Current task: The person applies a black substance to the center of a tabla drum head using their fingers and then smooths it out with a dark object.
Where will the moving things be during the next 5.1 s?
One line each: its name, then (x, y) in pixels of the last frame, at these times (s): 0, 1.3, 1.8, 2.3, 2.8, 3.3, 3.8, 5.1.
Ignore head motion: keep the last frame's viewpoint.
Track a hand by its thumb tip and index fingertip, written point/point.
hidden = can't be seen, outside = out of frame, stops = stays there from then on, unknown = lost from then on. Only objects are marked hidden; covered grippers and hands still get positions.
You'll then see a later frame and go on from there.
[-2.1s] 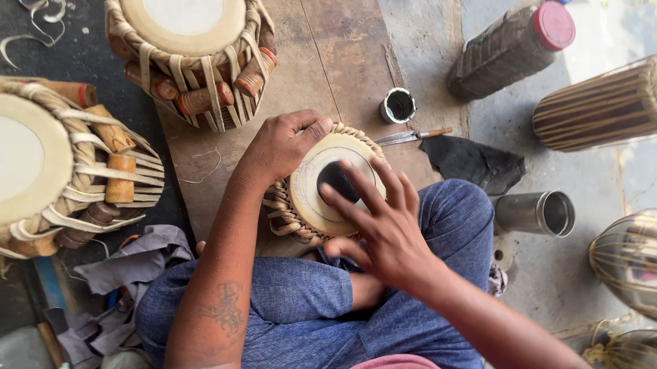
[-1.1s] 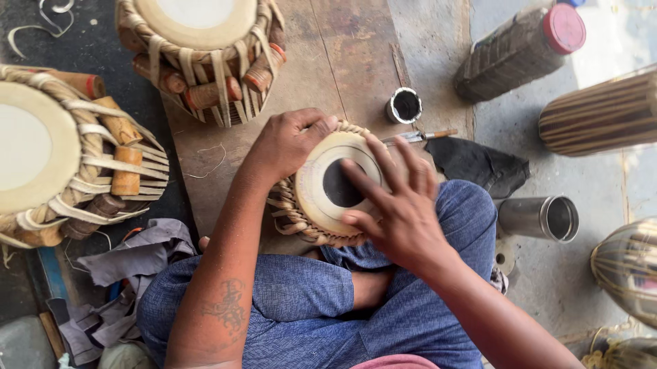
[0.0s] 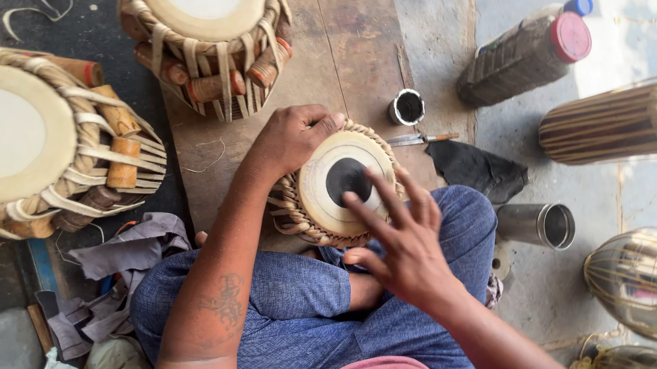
left hand: (340, 118)/(333, 123) (333, 114)/(325, 118) (329, 114)/(320, 124) (329, 112)/(319, 126) (332, 107)/(312, 127) (341, 114)/(338, 114) (343, 114)/(339, 116) (336, 114)/(340, 111)
right hand: (342, 252)/(347, 192) (428, 185)/(435, 159) (384, 126)/(410, 82) (390, 118)/(407, 89) (396, 212)/(405, 148) (349, 236)/(351, 175) (334, 231)/(338, 171) (339, 225)/(341, 167)

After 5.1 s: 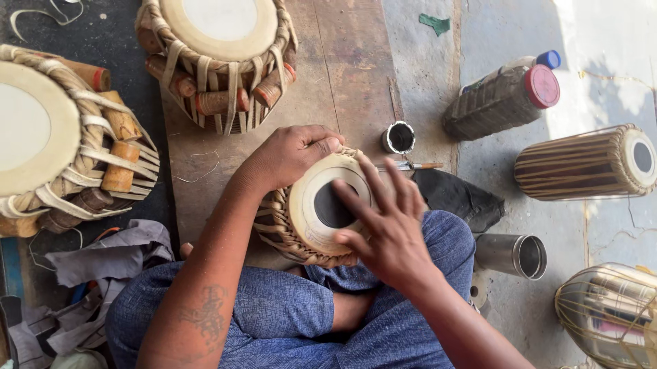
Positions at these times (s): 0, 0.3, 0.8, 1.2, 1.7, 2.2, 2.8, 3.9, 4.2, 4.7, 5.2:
left hand: (338, 144)/(340, 141) (336, 142)/(337, 139) (337, 142)/(333, 140) (328, 138)/(314, 144) (341, 147)/(343, 144) (339, 146)/(341, 145) (340, 144)/(338, 145) (342, 152)/(338, 150) (340, 149)/(334, 148) stops
right hand: (334, 248)/(339, 193) (323, 260)/(327, 205) (328, 247)/(337, 193) (332, 248)/(337, 196) (334, 252)/(340, 197) (338, 254)/(346, 198) (332, 279)/(336, 220) (327, 262)/(328, 204) (329, 284)/(328, 224) (326, 277)/(325, 219) (323, 267)/(326, 211)

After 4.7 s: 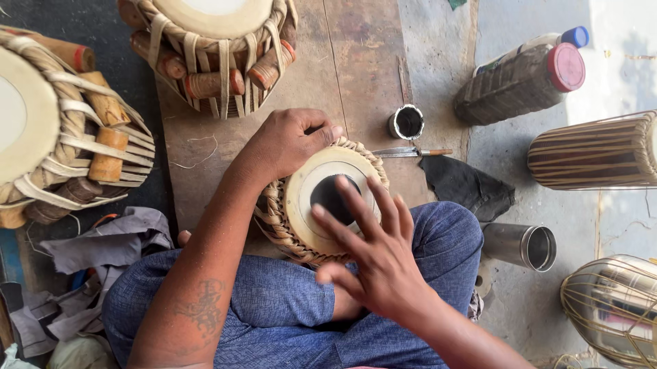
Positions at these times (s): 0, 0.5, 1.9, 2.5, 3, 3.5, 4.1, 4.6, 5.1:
left hand: (340, 131)/(331, 134) (339, 130)/(330, 133) (345, 140)/(346, 136) (345, 138)/(343, 134) stops
right hand: (321, 273)/(322, 210) (319, 262)/(324, 201) (337, 264)/(342, 203) (323, 279)/(325, 214) (322, 265)/(326, 204) (322, 256)/(327, 198) (331, 251)/(342, 191) (335, 260)/(343, 201) (335, 262)/(343, 203)

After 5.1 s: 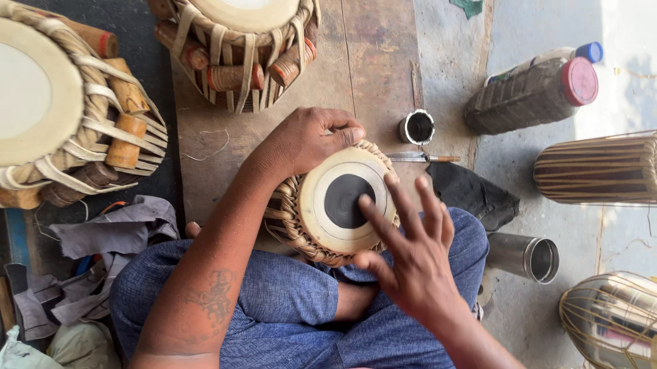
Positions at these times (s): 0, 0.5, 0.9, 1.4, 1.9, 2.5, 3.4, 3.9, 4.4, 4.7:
left hand: (361, 133)/(358, 130) (360, 133)/(357, 130) (363, 132)/(359, 128) (360, 131)/(356, 128) (352, 126)/(325, 128) (354, 127)/(345, 132) (366, 133)/(369, 134) stops
right hand: (349, 257)/(358, 200) (349, 263)/(358, 204) (347, 244)/(356, 189) (344, 248)/(357, 190) (366, 255)/(373, 196) (339, 265)/(348, 203) (356, 256)/(361, 196) (360, 249)/(366, 191) (352, 246)/(359, 187) (336, 264)/(341, 204)

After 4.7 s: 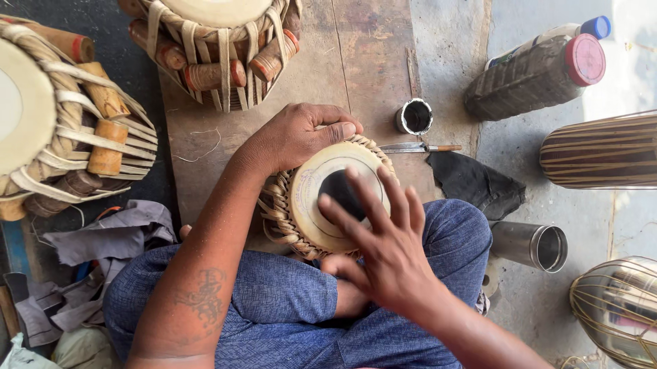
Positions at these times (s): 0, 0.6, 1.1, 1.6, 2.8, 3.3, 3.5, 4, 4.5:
left hand: (352, 128)/(356, 128) (355, 129)/(359, 127) (354, 128)/(357, 127) (355, 127)/(358, 126) (348, 124)/(331, 117) (352, 131)/(349, 129) stops
right hand: (325, 263)/(330, 201) (332, 240)/(341, 181) (331, 238)/(341, 180) (327, 241)/(335, 182) (356, 261)/(363, 196) (341, 249)/(351, 189) (326, 270)/(332, 206) (330, 276)/(334, 215) (345, 251)/(355, 194)

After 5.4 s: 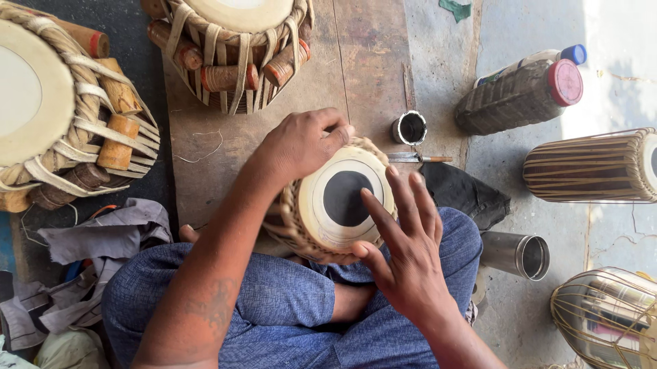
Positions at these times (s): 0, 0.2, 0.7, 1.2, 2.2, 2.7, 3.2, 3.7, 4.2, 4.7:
left hand: (350, 130)/(340, 133) (343, 126)/(323, 128) (359, 142)/(363, 138) (357, 138)/(362, 136) (358, 141)/(362, 136) (358, 138)/(362, 135) (357, 138)/(361, 134) (357, 138)/(361, 135) (357, 135)/(354, 134) (361, 144)/(359, 137)
right hand: (351, 246)/(364, 192) (356, 263)/(363, 201) (334, 253)/(338, 196) (330, 257)/(334, 199) (348, 263)/(357, 200) (323, 258)/(328, 197) (339, 280)/(346, 215) (319, 260)/(329, 197) (337, 249)/(352, 191) (341, 275)/(339, 215)

